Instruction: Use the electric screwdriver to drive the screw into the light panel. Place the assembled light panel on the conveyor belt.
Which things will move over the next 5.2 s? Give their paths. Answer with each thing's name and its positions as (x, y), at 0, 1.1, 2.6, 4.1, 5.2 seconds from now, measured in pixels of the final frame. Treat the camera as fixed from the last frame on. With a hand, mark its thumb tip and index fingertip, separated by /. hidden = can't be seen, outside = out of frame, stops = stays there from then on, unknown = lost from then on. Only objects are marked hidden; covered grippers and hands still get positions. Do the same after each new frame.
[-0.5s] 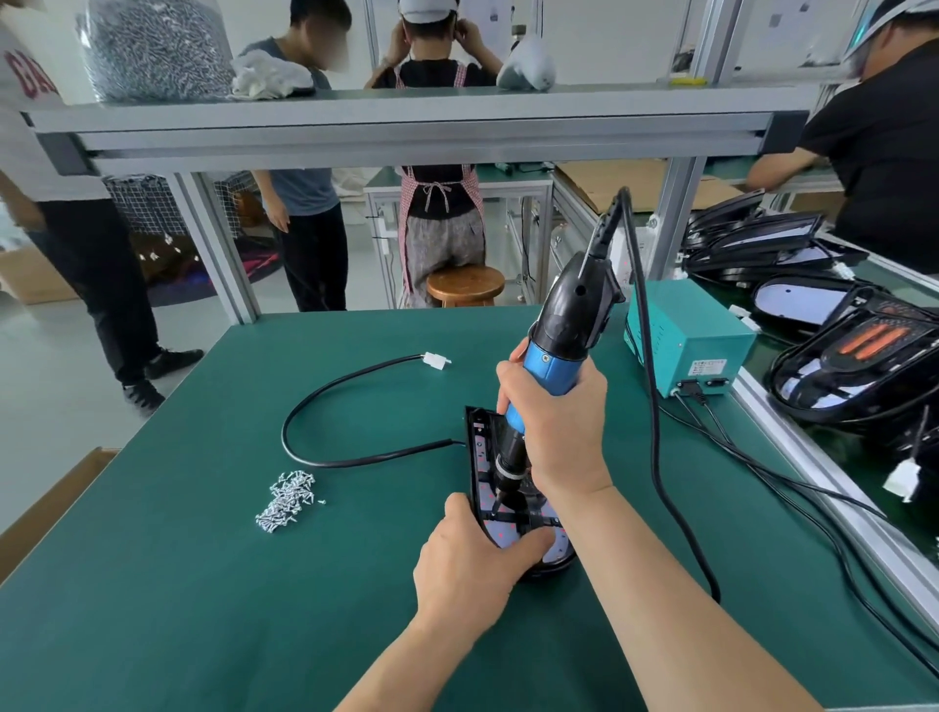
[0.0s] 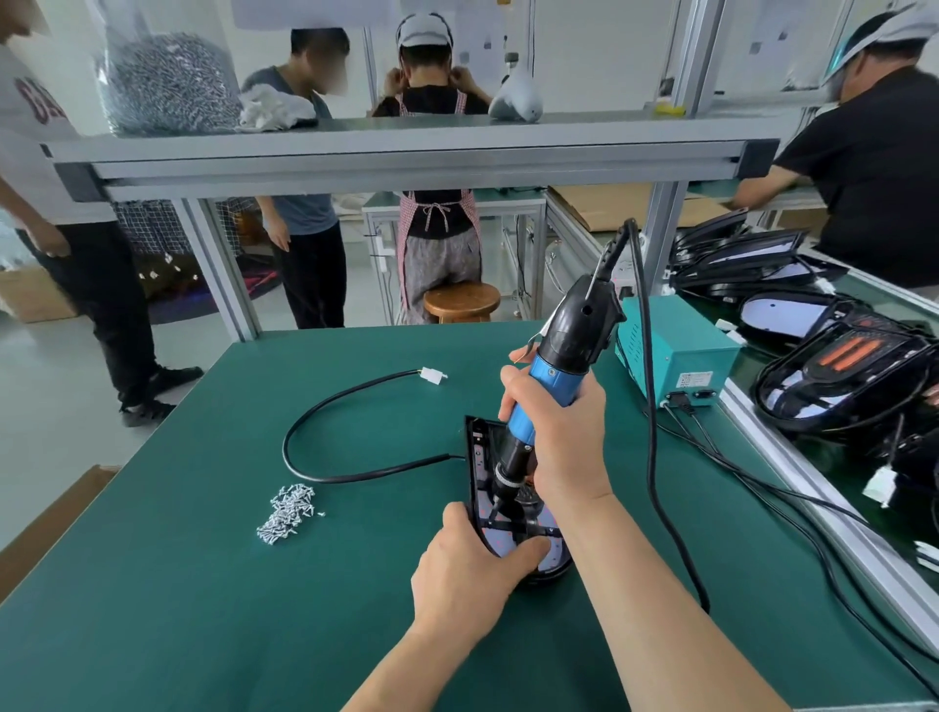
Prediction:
blue and black electric screwdriver: (552, 386) (624, 441) (645, 448) stops
black light panel with orange strips and cable: (515, 499) (519, 494) (508, 461) (772, 364) (890, 410)
left hand: (545, 535)/(486, 530) (546, 533)/(488, 521) (410, 467)/(423, 491) (438, 461)/(461, 508) (444, 463)/(462, 504)
right hand: (505, 373)/(513, 362) (587, 413)/(627, 418) (553, 456)/(547, 469) (810, 385)/(812, 368) (838, 444)/outside

